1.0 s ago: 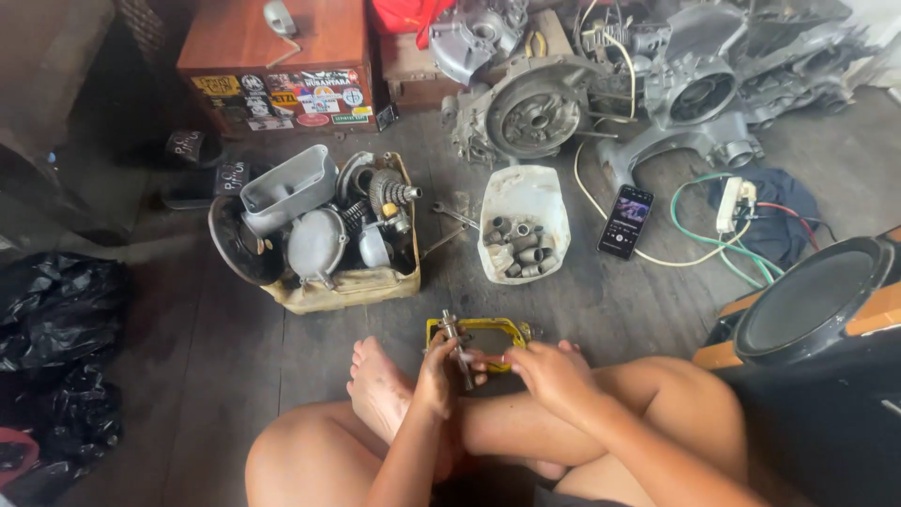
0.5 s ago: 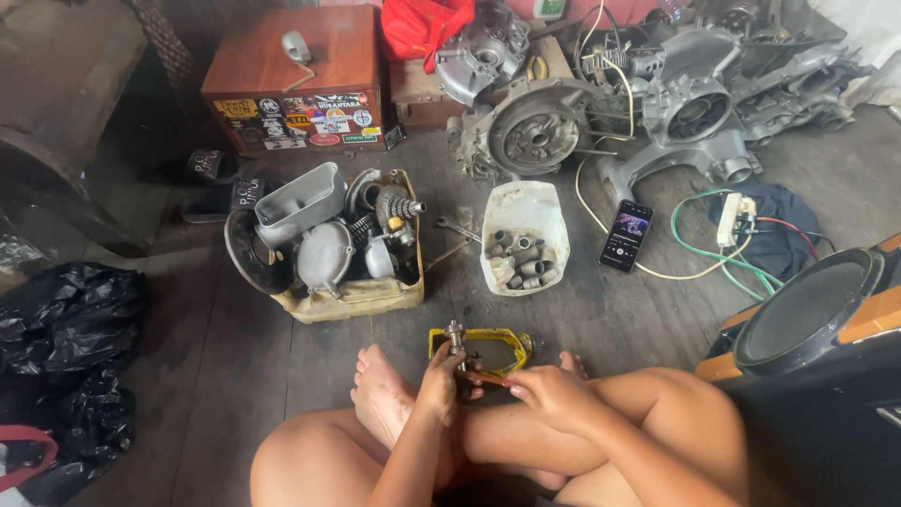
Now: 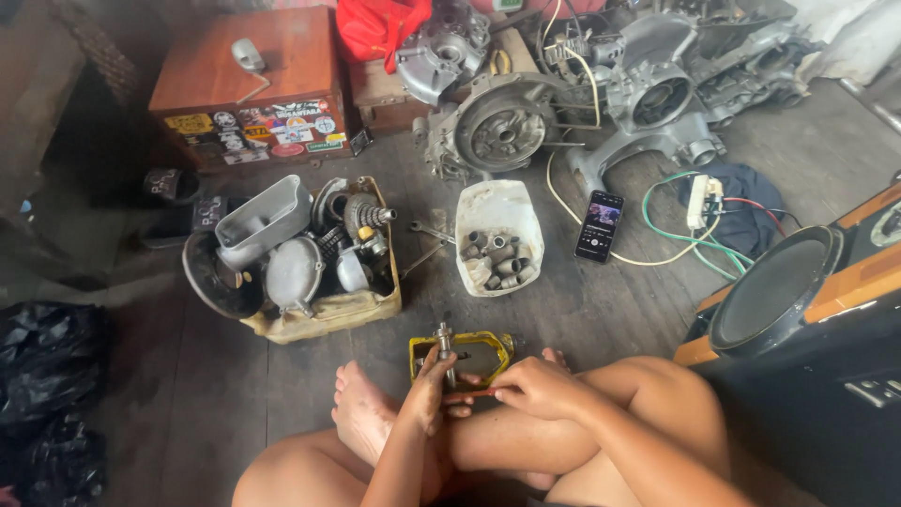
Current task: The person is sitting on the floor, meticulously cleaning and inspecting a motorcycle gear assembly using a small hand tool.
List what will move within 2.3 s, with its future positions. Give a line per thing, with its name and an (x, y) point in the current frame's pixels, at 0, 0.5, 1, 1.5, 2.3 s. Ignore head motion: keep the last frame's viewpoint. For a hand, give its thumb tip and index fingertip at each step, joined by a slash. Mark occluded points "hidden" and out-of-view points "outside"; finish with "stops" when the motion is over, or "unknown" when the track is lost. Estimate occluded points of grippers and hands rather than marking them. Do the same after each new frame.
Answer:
small red-handled brush: (476, 393) (481, 388) (483, 382) (482, 389) (477, 367)
left hand: (449, 357)/(443, 342) (459, 363)/(459, 353) (459, 356)/(464, 362) (450, 350)/(460, 362) (444, 348)/(449, 351)

